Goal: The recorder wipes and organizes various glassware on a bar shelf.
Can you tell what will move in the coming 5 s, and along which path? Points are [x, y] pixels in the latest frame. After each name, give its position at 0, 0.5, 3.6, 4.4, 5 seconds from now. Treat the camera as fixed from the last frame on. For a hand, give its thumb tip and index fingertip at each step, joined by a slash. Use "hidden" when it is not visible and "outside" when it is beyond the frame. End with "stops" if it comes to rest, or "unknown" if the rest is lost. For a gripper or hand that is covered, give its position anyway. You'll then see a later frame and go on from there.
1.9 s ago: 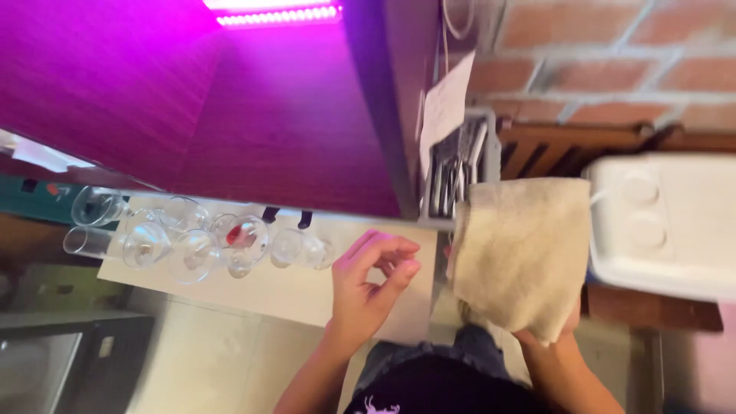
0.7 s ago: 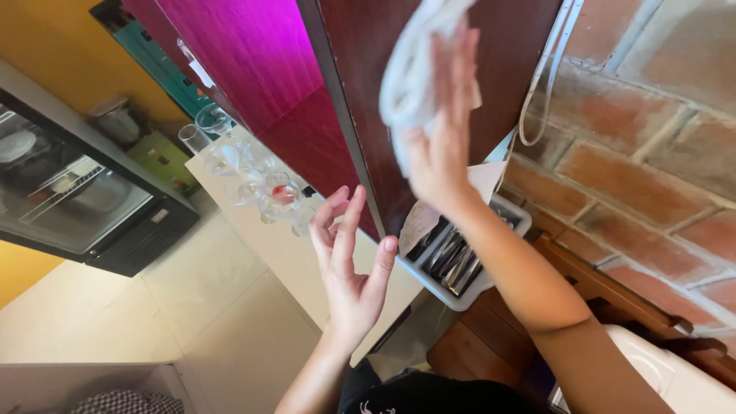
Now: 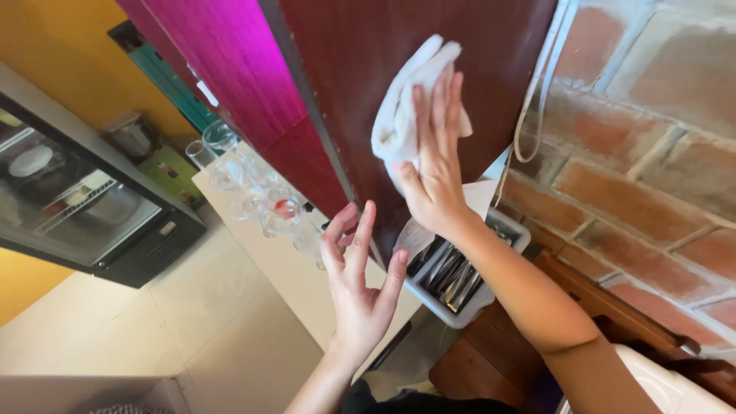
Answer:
beige cleaning cloth: [412, 103] [482, 69] hidden [504, 71] [471, 110]
left hand: [402, 252]/[369, 206] [414, 240]/[405, 201] [439, 196]/[436, 153] [460, 203]/[454, 161] [443, 233]/[425, 195]
right hand: [402, 157]/[431, 86] [479, 63]/[510, 23] unknown

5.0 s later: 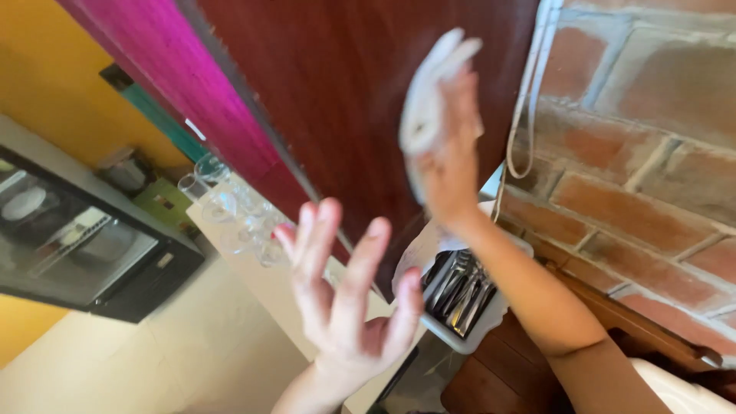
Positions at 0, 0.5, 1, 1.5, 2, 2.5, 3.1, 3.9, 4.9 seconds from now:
beige cleaning cloth: [435, 98] [476, 99] [449, 105] [569, 147] outside outside outside [698, 343] [547, 280]
left hand: [408, 266]/[376, 227] [412, 267]/[385, 230] [385, 274]/[353, 240] [387, 294]/[355, 258] [479, 330]/[469, 285] outside outside [537, 363]/[589, 324] [463, 292]/[469, 248]
right hand: [425, 148]/[445, 81] [464, 129]/[504, 87] [451, 92]/[483, 57] [640, 169]/[592, 101] outside outside unknown

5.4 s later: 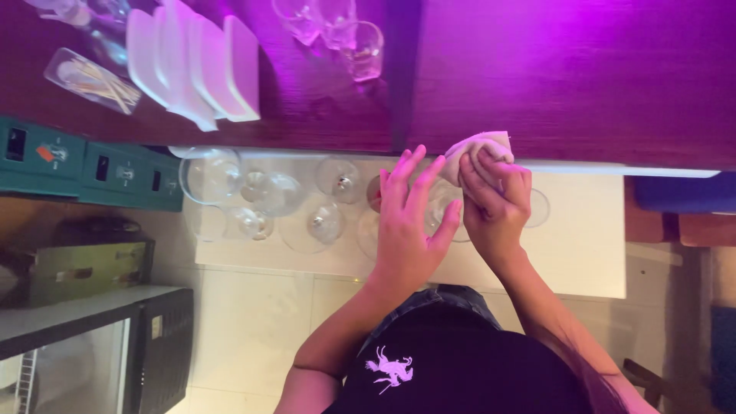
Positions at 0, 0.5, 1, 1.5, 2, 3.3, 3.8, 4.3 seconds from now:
beige cleaning cloth: [478, 156] [444, 145] [408, 89] outside hidden [473, 122] [479, 199] [484, 190]
left hand: [459, 205]/[438, 159] [427, 203]/[409, 154] [414, 179]/[380, 113] [380, 91]/outside outside [442, 195]/[415, 128] [453, 228]/[440, 193] [456, 217]/[445, 196]
right hand: [471, 186]/[462, 158] [444, 178]/[439, 150] [405, 122]/[394, 97] [400, 41]/outside outside [455, 147]/[442, 118] [461, 206]/[455, 189] [462, 208]/[458, 190]

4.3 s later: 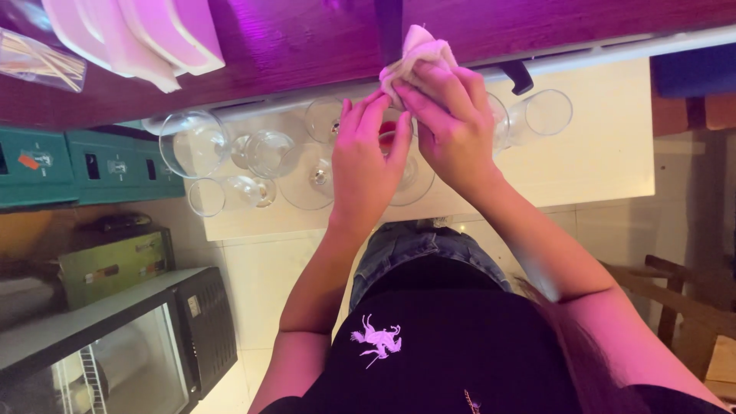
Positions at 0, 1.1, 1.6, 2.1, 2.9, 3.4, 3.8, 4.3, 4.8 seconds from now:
beige cleaning cloth: [419, 64] [530, 65] [565, 67] [482, 159] [472, 170] stops
tall clear stemmed glass: [539, 115] [539, 115] [539, 115] [539, 115] [539, 115] [420, 137] [433, 142] [427, 148] [435, 152]
left hand: [408, 119]/[391, 95] [519, 122]/[511, 84] [546, 140]/[541, 97] [465, 189]/[461, 168] [440, 206]/[432, 173] [444, 184]/[401, 142] [447, 177]/[405, 133] [444, 180]/[411, 140] [448, 184]/[408, 140]
right hand: [415, 108]/[401, 82] [548, 101]/[523, 80] [561, 109]/[542, 92] [483, 178]/[468, 157] [439, 183]/[475, 132] [430, 180]/[450, 123] [438, 174]/[443, 127] [434, 178]/[426, 140] [436, 186]/[435, 126]

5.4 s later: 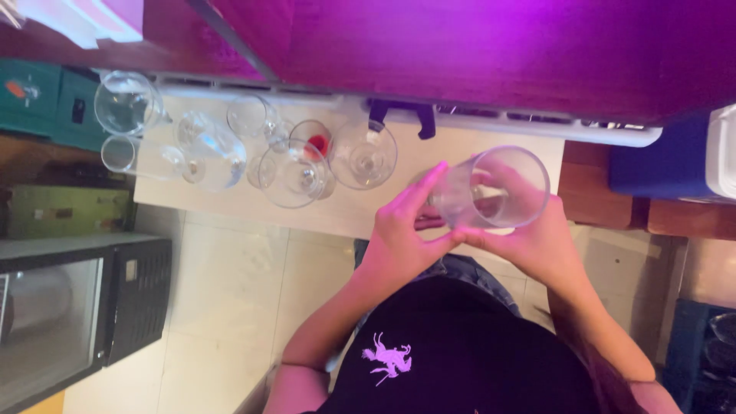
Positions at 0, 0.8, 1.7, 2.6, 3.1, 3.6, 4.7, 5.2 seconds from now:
tall clear stemmed glass: [489, 191] hidden outside outside outside outside outside outside
left hand: [467, 233]/[443, 159] [543, 206]/[535, 79] [606, 47]/outside [607, 42]/outside [609, 31]/outside [605, 7]/outside outside outside
right hand: [457, 235]/[481, 164] [535, 203]/[592, 79] [590, 55]/outside [590, 53]/outside [588, 44]/outside [595, 14]/outside outside outside

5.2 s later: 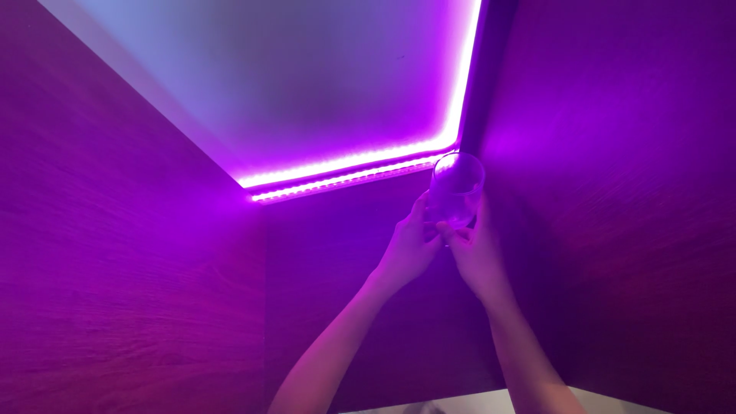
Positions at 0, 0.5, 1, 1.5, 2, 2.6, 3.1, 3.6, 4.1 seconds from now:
tall clear stemmed glass: [455, 191] [448, 167] [452, 166] [451, 166] [447, 159] [444, 156] [454, 160] [454, 160] hidden
left hand: [450, 230]/[434, 187] [442, 208]/[442, 176] [444, 207]/[430, 165] [443, 202]/[428, 167] [443, 197]/[427, 161] [445, 196]/[425, 161] [448, 223]/[423, 178] [453, 379]/[418, 312] outside
right hand: [439, 223]/[478, 180] [434, 203]/[477, 160] [438, 199]/[477, 160] [438, 199]/[476, 159] [434, 190]/[476, 152] [436, 191]/[471, 155] [443, 218]/[485, 183] [446, 375]/[481, 304] outside

